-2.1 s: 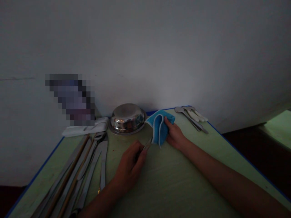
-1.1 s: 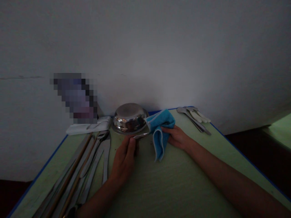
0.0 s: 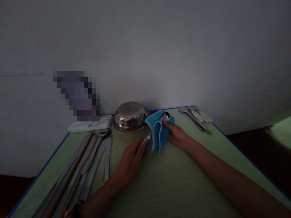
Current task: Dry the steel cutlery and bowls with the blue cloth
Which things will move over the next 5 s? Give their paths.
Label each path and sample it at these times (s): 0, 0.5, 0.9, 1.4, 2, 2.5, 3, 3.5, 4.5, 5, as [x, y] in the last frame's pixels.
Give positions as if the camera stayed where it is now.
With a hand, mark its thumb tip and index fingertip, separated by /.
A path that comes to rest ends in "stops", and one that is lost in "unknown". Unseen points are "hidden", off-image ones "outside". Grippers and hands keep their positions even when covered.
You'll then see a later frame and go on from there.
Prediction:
steel spoon: [151, 134] [152, 136] [153, 136] [157, 132] [151, 141] [153, 143] [154, 148] [154, 147] [154, 145] [153, 143]
left hand: [146, 142]/[149, 149] [145, 144]/[147, 153] [146, 145]/[146, 156] [147, 145]/[146, 155] [149, 147]/[148, 158] [152, 152]/[152, 163] [152, 155]/[147, 168] [152, 155]/[148, 168] [154, 151]/[151, 162] [151, 150]/[147, 163]
right hand: [162, 121]/[160, 121] [163, 121]/[161, 123] [163, 122]/[161, 122] [164, 125]/[162, 124] [162, 122]/[159, 124] [166, 119]/[160, 123] [168, 119]/[165, 119] [164, 120]/[160, 120] [166, 117]/[161, 119] [167, 117]/[164, 117]

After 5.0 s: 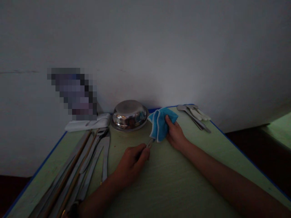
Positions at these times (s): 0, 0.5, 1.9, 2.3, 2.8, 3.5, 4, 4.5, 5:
blue cloth: [161, 124] [160, 126] hidden [158, 145] [159, 148] [165, 125] [162, 146] [164, 128] [163, 132]
steel spoon: [151, 142] [151, 132] hidden [146, 130] [143, 139] [148, 127] [146, 135] [144, 129] [150, 136]
left hand: [149, 148]/[146, 161] [140, 141]/[140, 145] [147, 144]/[147, 144] [145, 141]/[143, 132] [137, 136]/[139, 135] [139, 136]/[139, 127] [136, 135]/[138, 141] [135, 133]/[136, 130] [144, 142]/[148, 134]

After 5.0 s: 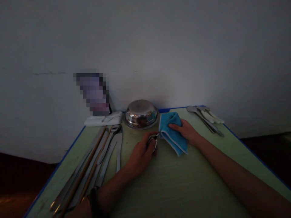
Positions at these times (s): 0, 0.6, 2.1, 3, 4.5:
blue cloth: [172, 131] [171, 127] [177, 143] [176, 145] [175, 136]
steel spoon: [159, 134] [159, 130] [160, 135] [160, 139] [147, 133]
left hand: [154, 140]/[157, 132] [154, 139]/[156, 134] [155, 139]/[151, 127] [155, 140]/[152, 128] [149, 135]/[146, 125]
right hand: [168, 124]/[167, 122] [172, 118]/[169, 118] [168, 137]/[167, 139] [168, 140]/[167, 141] [170, 130]/[167, 130]

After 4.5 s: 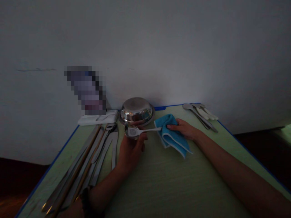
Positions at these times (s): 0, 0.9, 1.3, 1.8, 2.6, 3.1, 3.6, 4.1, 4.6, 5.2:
blue cloth: [171, 134] [168, 124] [169, 132] [169, 137] [170, 126] [168, 129] [167, 123] [167, 129] [166, 129] [169, 123]
steel spoon: [143, 131] [144, 139] [149, 145] [152, 148] [154, 130] [154, 133] [155, 137] [156, 137] [156, 136] [157, 131]
left hand: [145, 133]/[143, 124] [146, 134]/[148, 148] [153, 139]/[153, 154] [158, 144]/[158, 156] [152, 137]/[154, 131] [152, 138]/[155, 133] [155, 140]/[158, 145] [154, 140]/[157, 148] [153, 138]/[155, 148] [150, 138]/[152, 145]
right hand: [167, 128]/[164, 128] [173, 111]/[166, 116] [172, 112]/[166, 122] [165, 135]/[162, 132] [166, 121]/[165, 118] [165, 123]/[164, 121] [173, 111]/[166, 117] [165, 122]/[163, 123] [165, 125]/[163, 124] [168, 117]/[166, 116]

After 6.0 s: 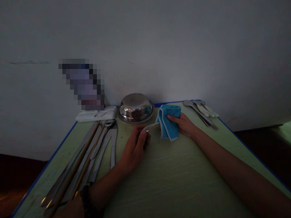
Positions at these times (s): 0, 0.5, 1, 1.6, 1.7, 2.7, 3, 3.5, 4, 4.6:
blue cloth: [168, 121] [170, 122] [167, 123] [166, 124] [166, 124] [166, 124] [167, 127] [169, 118] [169, 123] [170, 128]
steel spoon: [156, 125] [156, 125] [154, 127] [152, 131] [152, 131] [154, 133] [153, 131] [158, 132] [155, 129] [154, 132]
left hand: [146, 131]/[149, 133] [148, 131]/[151, 127] [148, 131]/[149, 127] [152, 135]/[153, 133] [153, 135]/[154, 135] [153, 137]/[152, 145] [148, 130]/[149, 142] [154, 139]/[160, 143] [151, 135]/[152, 143] [149, 132]/[149, 143]
right hand: [167, 117]/[165, 114] [168, 117]/[166, 115] [166, 117]/[163, 116] [166, 117]/[162, 118] [166, 117]/[162, 118] [166, 117]/[163, 119] [165, 123]/[162, 120] [171, 109]/[166, 110] [167, 118]/[164, 116] [170, 129]/[168, 127]

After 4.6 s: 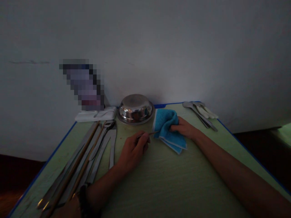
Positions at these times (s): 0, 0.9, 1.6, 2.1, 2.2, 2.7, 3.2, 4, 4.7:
blue cloth: [169, 129] [165, 126] [164, 124] [166, 114] [162, 116] [163, 120] [167, 114] [159, 124] [168, 117]
steel spoon: [154, 133] [154, 136] [153, 136] [151, 128] [152, 131] [157, 135] [161, 132] [168, 109] [159, 133]
left hand: [148, 133]/[148, 144] [150, 138]/[152, 149] [151, 136]/[153, 148] [148, 134]/[152, 142] [151, 136]/[154, 144] [156, 140]/[154, 152] [157, 144]/[158, 154] [156, 141]/[153, 152] [153, 145]/[147, 158]
right hand: [170, 131]/[167, 129] [164, 123]/[162, 125] [165, 120]/[162, 122] [172, 109]/[166, 109] [170, 111]/[164, 111] [167, 113]/[162, 114] [172, 109]/[167, 109] [160, 122]/[158, 120] [171, 112]/[165, 114]

